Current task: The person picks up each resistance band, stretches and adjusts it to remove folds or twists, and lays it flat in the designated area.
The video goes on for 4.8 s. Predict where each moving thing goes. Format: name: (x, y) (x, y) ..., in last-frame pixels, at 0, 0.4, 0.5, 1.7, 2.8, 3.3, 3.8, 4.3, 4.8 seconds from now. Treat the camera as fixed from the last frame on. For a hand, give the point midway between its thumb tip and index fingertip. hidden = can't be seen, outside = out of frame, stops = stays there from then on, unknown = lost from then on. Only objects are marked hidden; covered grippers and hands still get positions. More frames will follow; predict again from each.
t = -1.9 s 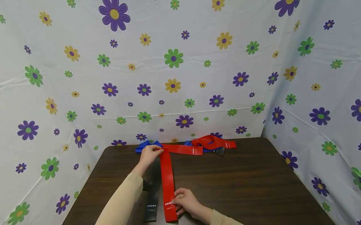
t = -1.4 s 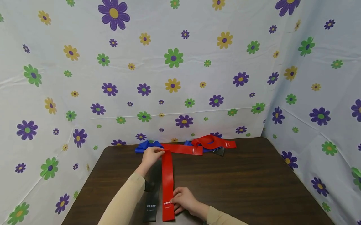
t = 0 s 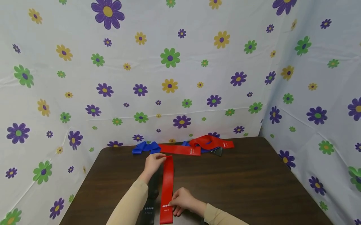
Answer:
left hand: (165, 158) (166, 159) (166, 159) (165, 159) (164, 161) (165, 163) (158, 162) (158, 161) (157, 159)
right hand: (169, 209) (169, 209) (169, 209) (170, 208) (170, 208) (171, 208) (172, 187) (171, 173) (170, 170)

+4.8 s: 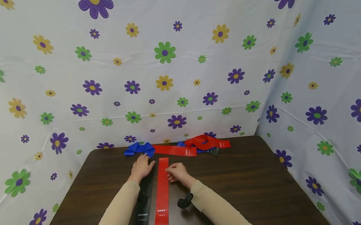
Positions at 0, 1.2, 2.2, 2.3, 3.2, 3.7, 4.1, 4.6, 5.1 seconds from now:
blue resistance band: (140, 149) (143, 153) (156, 155) (158, 154) (177, 157) (179, 166) (182, 172) (185, 175) (186, 180)
left hand: (151, 161) (160, 158) (173, 160) (174, 161) (162, 163) (158, 174) (156, 179) (156, 182) (154, 182)
right hand: (165, 173) (162, 164) (160, 151) (162, 149) (190, 146) (201, 154) (207, 160) (211, 163) (212, 166)

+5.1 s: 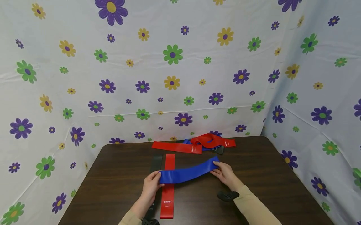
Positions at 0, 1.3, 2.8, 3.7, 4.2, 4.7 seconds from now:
blue resistance band: (190, 174) (187, 168) (182, 175) (180, 177) (181, 178) (181, 181)
left hand: (160, 174) (153, 170) (151, 167) (152, 161) (154, 160) (156, 160)
right hand: (216, 163) (217, 166) (212, 175) (210, 183) (210, 186) (208, 196)

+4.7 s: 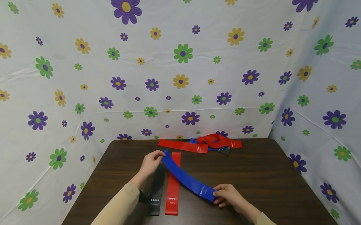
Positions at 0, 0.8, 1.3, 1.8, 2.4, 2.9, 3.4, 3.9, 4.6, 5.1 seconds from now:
left hand: (163, 157) (165, 158) (165, 157) (167, 155) (169, 154) (170, 153) (174, 152) (178, 153) (182, 152) (184, 152)
right hand: (213, 195) (211, 201) (210, 204) (207, 209) (202, 214) (199, 216) (196, 218) (194, 218) stops

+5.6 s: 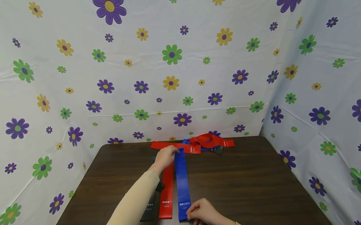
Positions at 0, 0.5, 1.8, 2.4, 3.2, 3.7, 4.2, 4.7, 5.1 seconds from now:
left hand: (177, 154) (177, 153) (178, 153) (179, 155) (181, 158) (182, 160) (173, 156) (155, 153) (152, 152)
right hand: (187, 221) (186, 219) (187, 218) (186, 218) (187, 220) (187, 222) (190, 210) (197, 164) (200, 155)

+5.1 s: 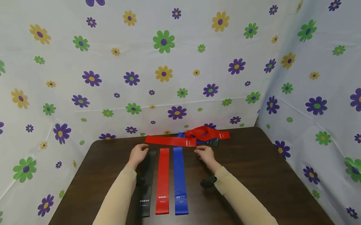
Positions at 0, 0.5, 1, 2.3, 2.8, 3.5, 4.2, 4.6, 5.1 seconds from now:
red resistance band: (171, 141) (171, 141) (171, 140) (171, 140) (169, 140) (171, 138) (170, 148) (172, 153) (173, 155)
left hand: (146, 148) (146, 146) (146, 144) (148, 140) (146, 131) (146, 126) (147, 131) (147, 135) (151, 135)
right hand: (196, 150) (197, 147) (197, 146) (193, 145) (192, 144) (196, 145) (199, 152) (197, 158) (198, 164)

